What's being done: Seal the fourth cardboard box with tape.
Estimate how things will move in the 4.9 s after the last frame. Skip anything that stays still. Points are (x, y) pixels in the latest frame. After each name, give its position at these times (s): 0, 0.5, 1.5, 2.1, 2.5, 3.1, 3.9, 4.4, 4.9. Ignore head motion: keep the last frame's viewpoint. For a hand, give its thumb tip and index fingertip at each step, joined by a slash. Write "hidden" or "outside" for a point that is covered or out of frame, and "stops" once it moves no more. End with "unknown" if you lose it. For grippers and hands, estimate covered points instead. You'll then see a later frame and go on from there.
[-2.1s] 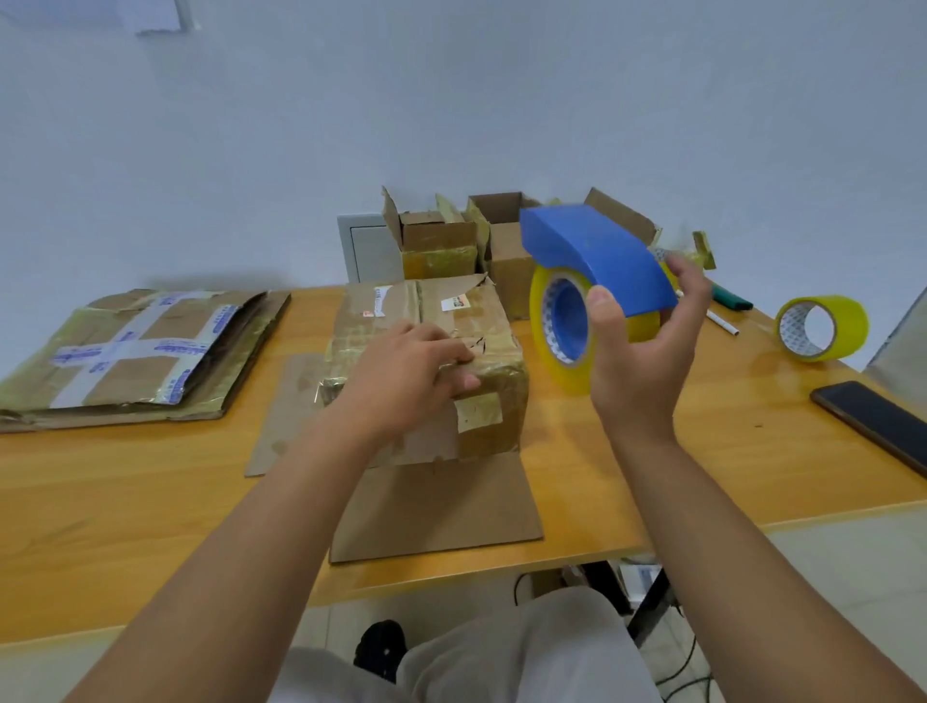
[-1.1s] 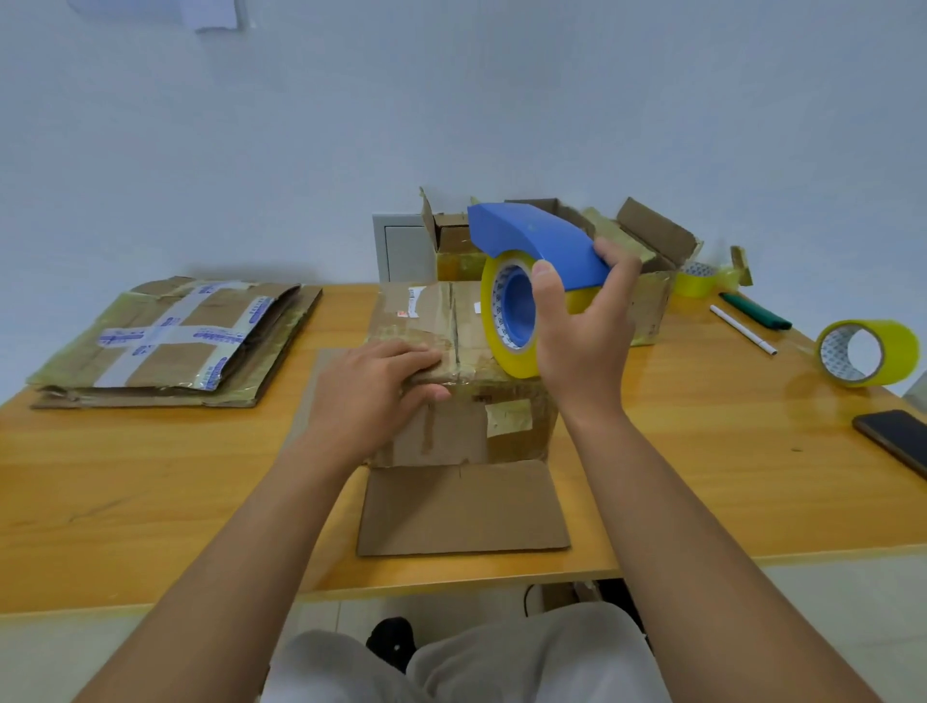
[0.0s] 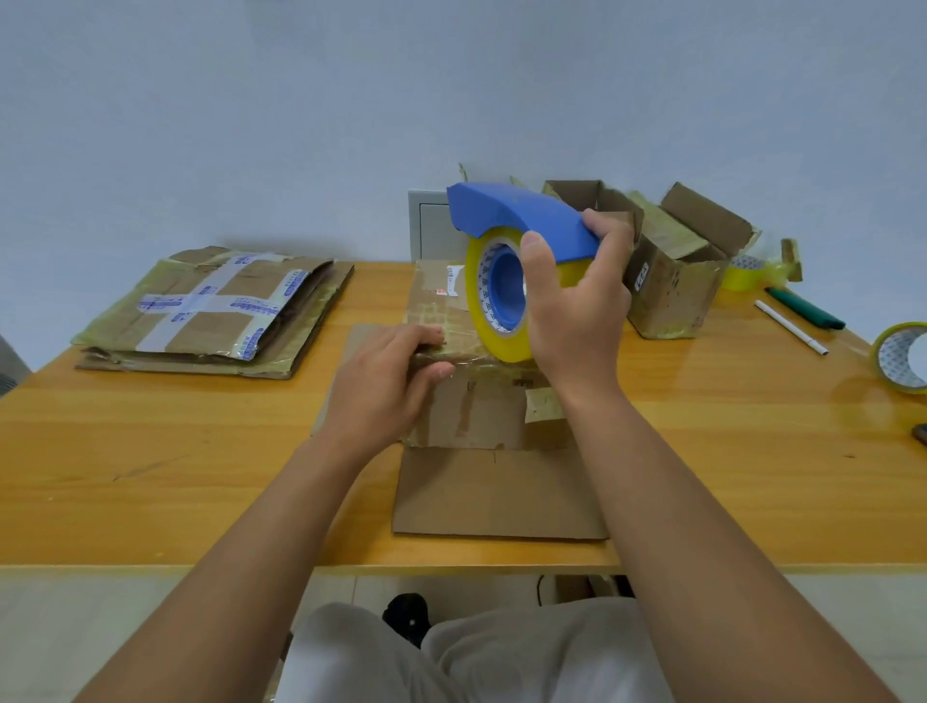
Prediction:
blue tape dispenser with yellow tape roll: (516, 265) (467, 259) (472, 265) (472, 264) (472, 264) (472, 264) (472, 264) (472, 262) (509, 260)
left hand: (448, 363)/(439, 340) (448, 364)/(436, 334) (416, 370)/(421, 335) (391, 370)/(408, 334) (398, 379)/(407, 328) (401, 372)/(411, 337) (411, 370)/(412, 341) (408, 375)/(411, 342) (445, 359)/(406, 343)
right hand: (537, 237)/(576, 221) (474, 250)/(524, 228) (492, 238)/(530, 227) (493, 238)/(532, 226) (493, 239)/(534, 225) (490, 238)/(532, 224) (490, 241)/(532, 226) (492, 242)/(533, 226) (536, 237)/(572, 215)

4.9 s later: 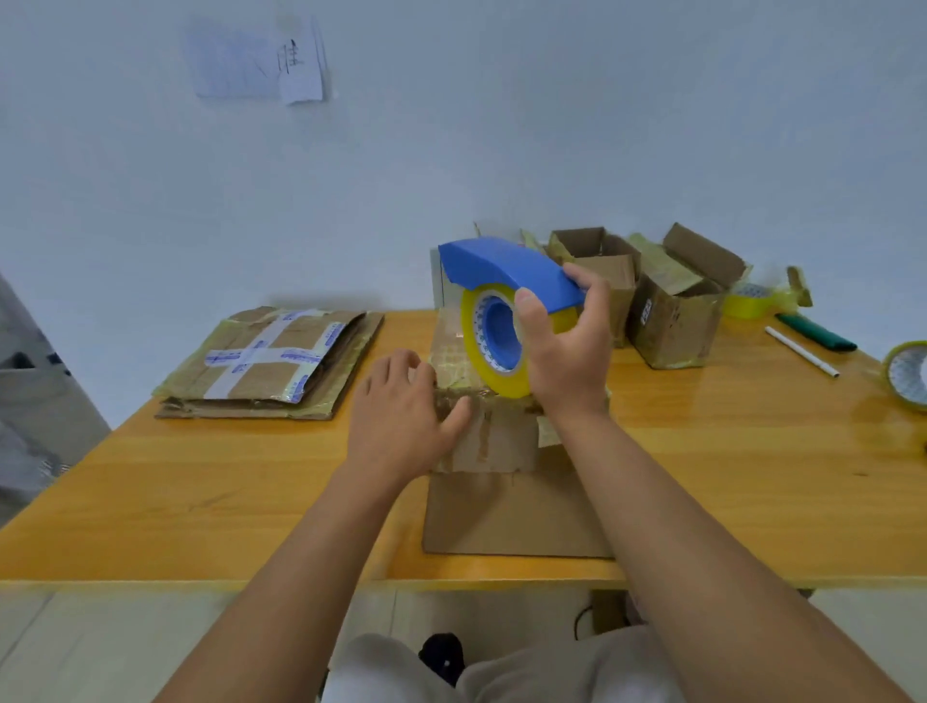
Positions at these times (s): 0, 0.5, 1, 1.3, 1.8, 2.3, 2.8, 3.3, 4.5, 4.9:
blue tape dispenser with yellow tape roll: (510, 310) (674, 306) (695, 294) (649, 312) (641, 335) (730, 422) (718, 430) (699, 419) (476, 355) (478, 361)
worn brown cardboard box with white labels: (514, 396) (519, 387) (517, 406) (527, 439) (502, 427) (489, 428) (517, 436) (483, 407) (434, 430) (434, 430)
left hand: (463, 394)/(430, 382) (616, 385)/(529, 356) (617, 430)/(549, 389) (467, 471)/(499, 423) (635, 432)/(531, 403) (529, 463)/(499, 441) (484, 458)/(512, 419) (469, 430)/(463, 386) (358, 373)/(392, 370) (395, 333)/(407, 351)
right hand: (528, 292)/(560, 270) (701, 288)/(742, 271) (727, 270)/(766, 250) (681, 287)/(714, 261) (674, 314)/(702, 293) (732, 414)/(781, 393) (711, 431)/(764, 410) (707, 412)/(753, 384) (526, 324)/(526, 289) (536, 333)/(522, 296)

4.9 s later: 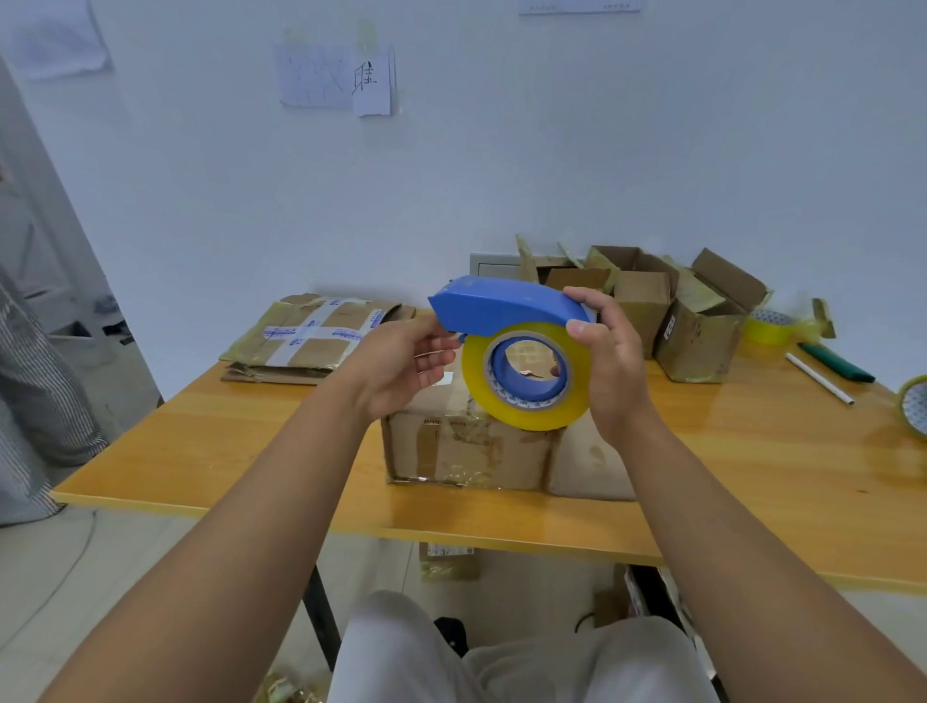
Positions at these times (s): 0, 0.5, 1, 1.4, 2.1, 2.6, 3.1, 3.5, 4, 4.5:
blue tape dispenser with yellow tape roll: (519, 345) (516, 346) (519, 347) (548, 367) (546, 366) (543, 366) (544, 366) (543, 366) (545, 368) (575, 370)
left hand: (448, 317)/(457, 334) (445, 336)/(453, 346) (378, 355)/(386, 362) (374, 388)/(376, 392) (383, 401)/(378, 416) (379, 380)/(383, 383) (371, 352)/(389, 386) (438, 444)/(424, 401) (445, 427)/(436, 415) (462, 415)/(450, 407)
right hand: (571, 323)/(560, 294) (568, 318)/(557, 293) (532, 303)/(528, 276) (545, 321)/(538, 292) (548, 310)/(539, 298) (540, 310)/(536, 297) (540, 311)/(538, 297) (539, 311)/(536, 297) (534, 320)/(526, 291) (571, 322)/(556, 298)

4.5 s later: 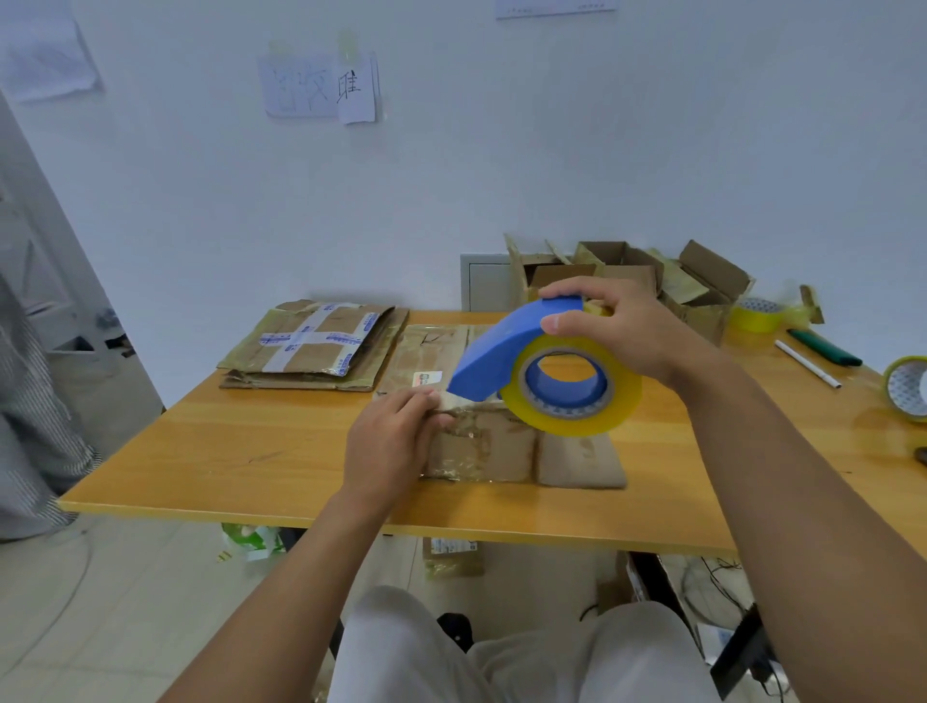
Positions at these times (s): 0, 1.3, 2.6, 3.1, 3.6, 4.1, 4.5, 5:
blue tape dispenser with yellow tape roll: (552, 364) (603, 396) (646, 421) (619, 444) (629, 440) (647, 453) (643, 451) (635, 420)
left hand: (448, 412)/(437, 405) (477, 417)/(470, 402) (526, 418)/(504, 407) (518, 432)/(494, 411) (528, 437)/(497, 420) (527, 444)/(502, 408) (518, 401)/(508, 409) (531, 418)/(508, 411)
right hand: (545, 318)/(532, 295) (615, 356)/(598, 333) (667, 398)/(654, 370) (642, 432)/(633, 399) (658, 422)/(644, 388) (674, 438)/(660, 404) (646, 434)/(625, 402) (638, 380)/(647, 371)

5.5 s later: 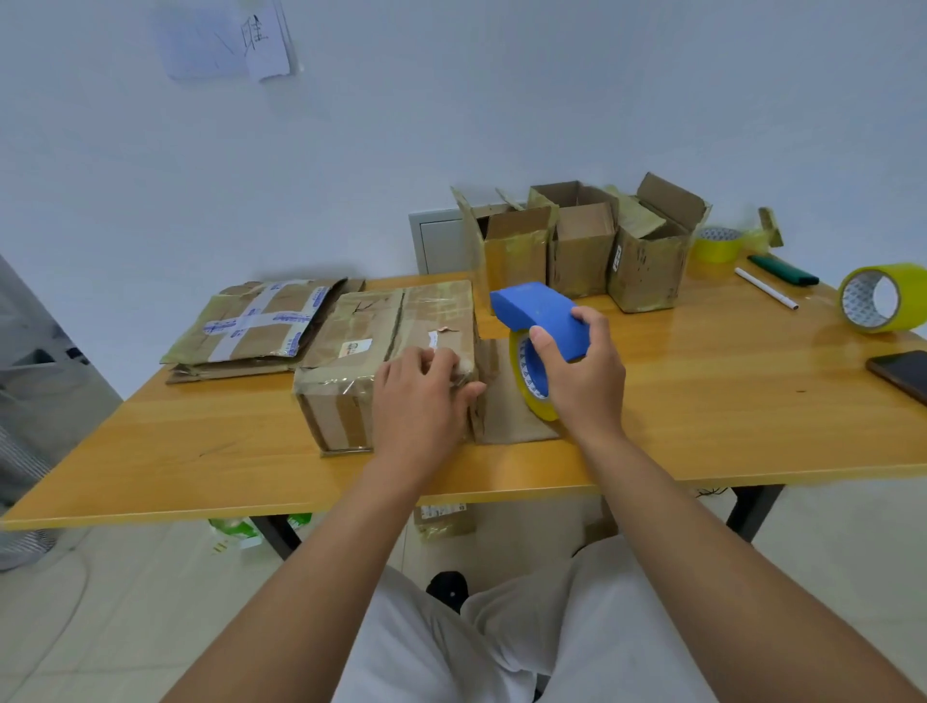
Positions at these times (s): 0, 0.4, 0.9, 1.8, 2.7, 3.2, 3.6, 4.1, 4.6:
blue tape dispenser with yellow tape roll: (539, 342) (538, 343) (519, 345) (517, 346) (519, 346) (519, 345) (520, 346) (520, 347) (532, 326)
left hand: (476, 384)/(449, 370) (463, 375)/(454, 355) (463, 375)/(458, 355) (469, 368)/(453, 353) (441, 370)/(435, 370) (414, 380)/(430, 359) (415, 380)/(398, 356) (397, 377)/(391, 357) (403, 384)/(369, 352)
right hand: (537, 328)/(569, 312) (530, 332)/(565, 316) (512, 340)/(547, 323) (514, 341)/(548, 324) (515, 344)/(548, 325) (515, 343)/(549, 324) (516, 345)/(550, 326) (516, 344)/(550, 324) (527, 316)/(565, 299)

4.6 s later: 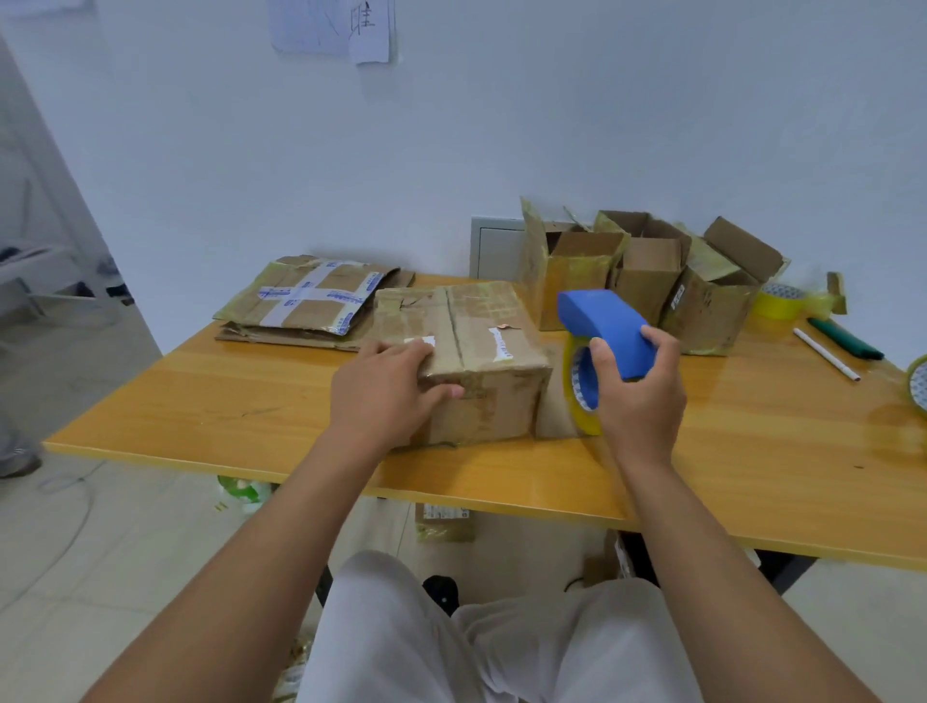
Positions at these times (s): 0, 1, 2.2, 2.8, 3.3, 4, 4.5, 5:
blue tape dispenser with yellow tape roll: (601, 349) (499, 285) stops
worn brown cardboard box with white labels: (458, 365) (488, 372) stops
left hand: (461, 383)/(429, 345) (474, 378)/(463, 353) (466, 379)/(461, 353) (446, 392)/(449, 357) (410, 377)/(443, 365) (430, 391)/(446, 364) (438, 393)/(443, 363) (439, 400)/(443, 364)
right hand: (600, 339)/(639, 329) (501, 273)/(543, 249) (506, 276)/(545, 256) stops

